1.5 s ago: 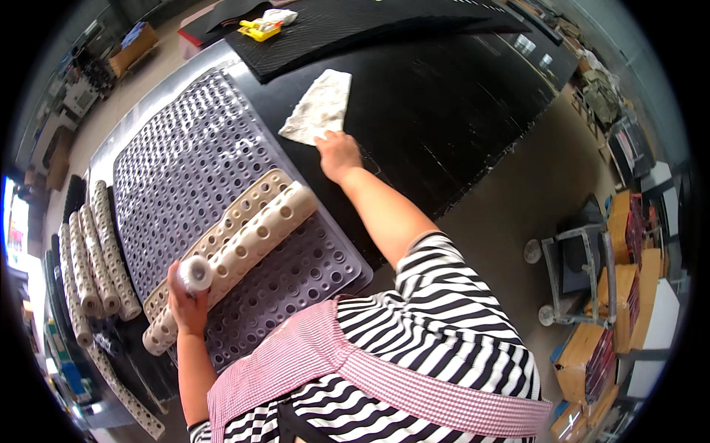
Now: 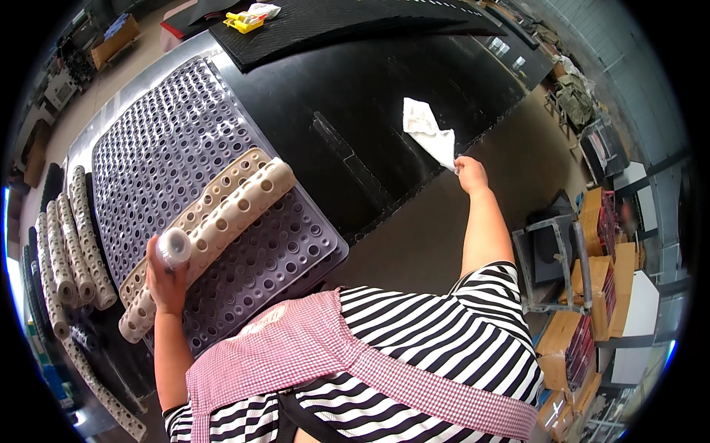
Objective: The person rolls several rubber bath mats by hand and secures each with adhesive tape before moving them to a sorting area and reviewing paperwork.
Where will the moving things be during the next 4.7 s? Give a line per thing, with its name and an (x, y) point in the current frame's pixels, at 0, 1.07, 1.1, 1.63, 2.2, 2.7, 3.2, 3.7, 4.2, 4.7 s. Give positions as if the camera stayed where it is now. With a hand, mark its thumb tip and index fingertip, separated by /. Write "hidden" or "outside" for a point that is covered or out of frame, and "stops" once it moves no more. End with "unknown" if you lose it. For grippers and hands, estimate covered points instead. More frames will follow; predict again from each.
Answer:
white cloth rag: (428, 131) (424, 145) stops
beige perforated bath mat: (211, 238) (164, 281) (162, 282) (157, 284) (177, 293) (153, 255) (133, 207) (122, 195) (142, 244) (132, 193)
small roll of clear wrapping film: (173, 247) (176, 235) (175, 233) (174, 242) (218, 319) (153, 208) (160, 211) (135, 161) (189, 268) (141, 159)
left hand: (180, 261)/(153, 238) (197, 261)/(147, 228) (197, 261)/(146, 228) (175, 258)/(171, 249) (199, 261)/(197, 250) (189, 283)/(160, 256) (151, 215)/(143, 194) (148, 205)/(135, 181) (161, 232)/(154, 221) (166, 219)/(149, 193)
right hand: (460, 165)/(457, 164) (179, 227)/(175, 227) (175, 225)/(173, 226) (177, 232)/(176, 232) (214, 312)/(190, 238) (153, 203)/(148, 203) (157, 207)/(151, 202) (138, 158)/(135, 160) (193, 265)/(177, 249) (143, 158)/(140, 159)

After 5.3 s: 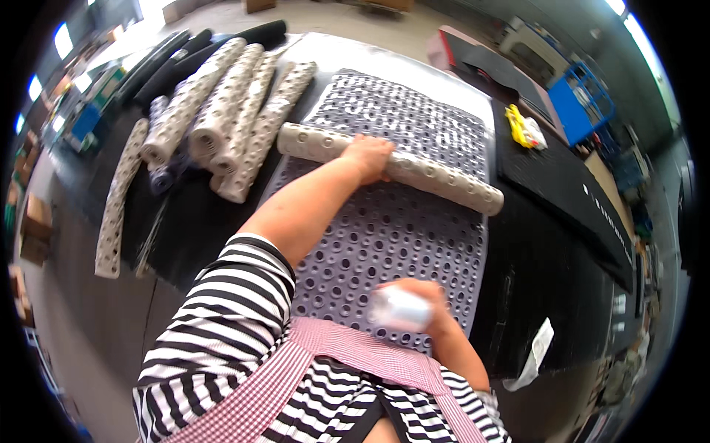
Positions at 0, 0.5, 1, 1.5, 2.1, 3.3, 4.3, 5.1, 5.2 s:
beige perforated bath mat: (393, 165) (136, 156) (136, 175) (119, 209) (119, 209) hidden hidden hidden hidden
small roll of clear wrapping film: (399, 309) (500, 339) (495, 331) (488, 323) hidden hidden hidden hidden hidden
left hand: (388, 180)/(391, 151) (157, 191)/(136, 173) (147, 228)/(147, 209) (192, 296)/(189, 284) (185, 413)/(196, 411) (94, 362)/(101, 365) (54, 296)/(56, 301) (39, 228)/(40, 230) (40, 231)/(41, 233)
right hand: (404, 300)/(393, 286) (508, 338)/(503, 332) (503, 327)/(495, 331) (506, 307)/(516, 309) (176, 325)/(176, 327) (50, 295)/(53, 298) (48, 223)/(50, 219) (64, 188)/(67, 187) (60, 180)/(63, 178)

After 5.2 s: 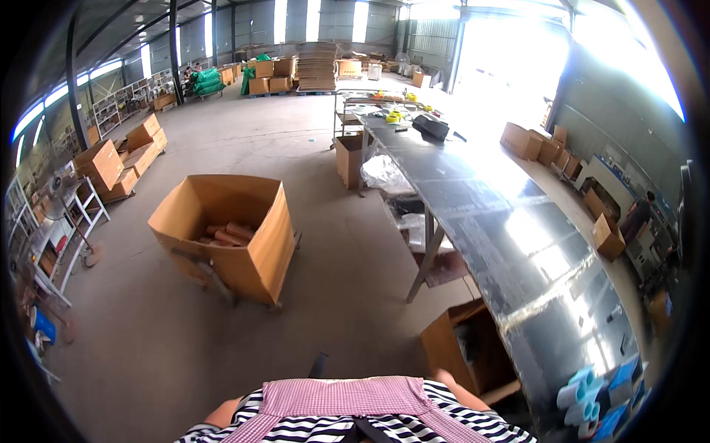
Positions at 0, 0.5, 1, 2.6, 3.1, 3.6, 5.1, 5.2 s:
left hand: (265, 396)/(260, 397) (278, 293)/(274, 293) (303, 213)/(300, 216) (339, 110)/(341, 110) (349, 115)/(354, 113) (349, 112)/(352, 110) stops
right hand: (423, 377)/(428, 373) (387, 297)/(389, 298) (383, 223)/(384, 225) (354, 67)/(355, 66) (346, 72)/(345, 70) (359, 113)/(362, 115) (359, 114)/(369, 113) (359, 113)/(371, 113)

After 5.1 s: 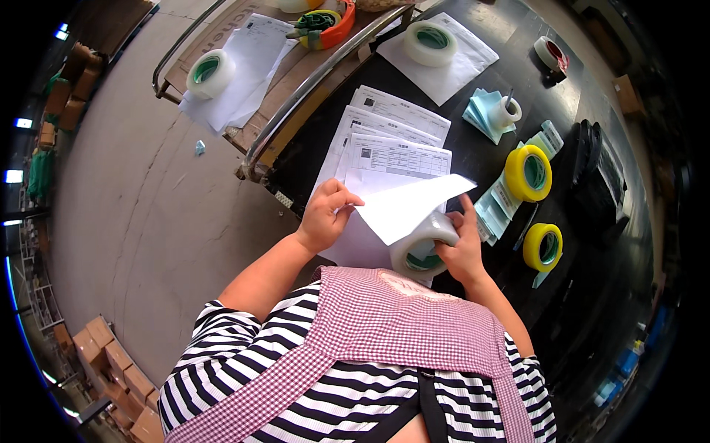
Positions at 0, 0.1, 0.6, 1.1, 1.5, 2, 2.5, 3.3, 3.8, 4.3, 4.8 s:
large clear tape roll with green core: (423, 248) (427, 254) (430, 262) (427, 257) (426, 247) (428, 253) (429, 259) (425, 227) (432, 228) (469, 254) (421, 223)
printed paper forms: (397, 215) (402, 221) (406, 227) (401, 225) (389, 219) (388, 228) (389, 244) (395, 187) (401, 187) (444, 217) (390, 194)
printed paper sheet with shaded table: hidden hidden hidden hidden (389, 173) (389, 173) (388, 188) (307, 162) (249, 146) (305, 128) hidden
light blue label slips: hidden hidden hidden hidden (399, 222) (407, 230) (401, 242) (413, 195) (420, 197) (455, 227) (408, 196)
left hand: (344, 208)/(357, 204) (342, 210)/(355, 211) (348, 217)/(355, 220) (343, 213)/(349, 212) (358, 216)/(367, 206) (342, 200)/(338, 171) (341, 190)/(341, 183) (281, 160)/(279, 157) (206, 152)/(200, 151) (255, 116)/(252, 111) (343, 177)/(341, 166)
right hand: (437, 245)/(460, 195) (437, 247)/(469, 196) (435, 240)/(446, 202) (435, 243)/(442, 218) (436, 242)/(444, 213) (438, 256)/(448, 228) (438, 264)/(449, 234) (437, 224)/(443, 200) (444, 228)/(451, 203) (479, 249)/(481, 221) (434, 222)/(435, 201)

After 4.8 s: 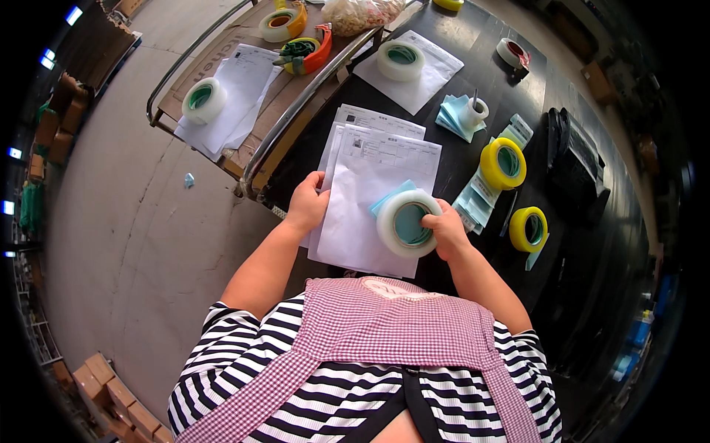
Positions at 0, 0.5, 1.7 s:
large clear tape roll with green core: (409, 223) (404, 220) (396, 242)
light blue label slips: (394, 199) (390, 198) (374, 213)
left hand: (332, 189)/(330, 180) (335, 199)/(321, 170) (368, 218)/(365, 187)
right hand: (421, 220)/(420, 202) (416, 218)/(424, 197) (412, 240)/(407, 199)

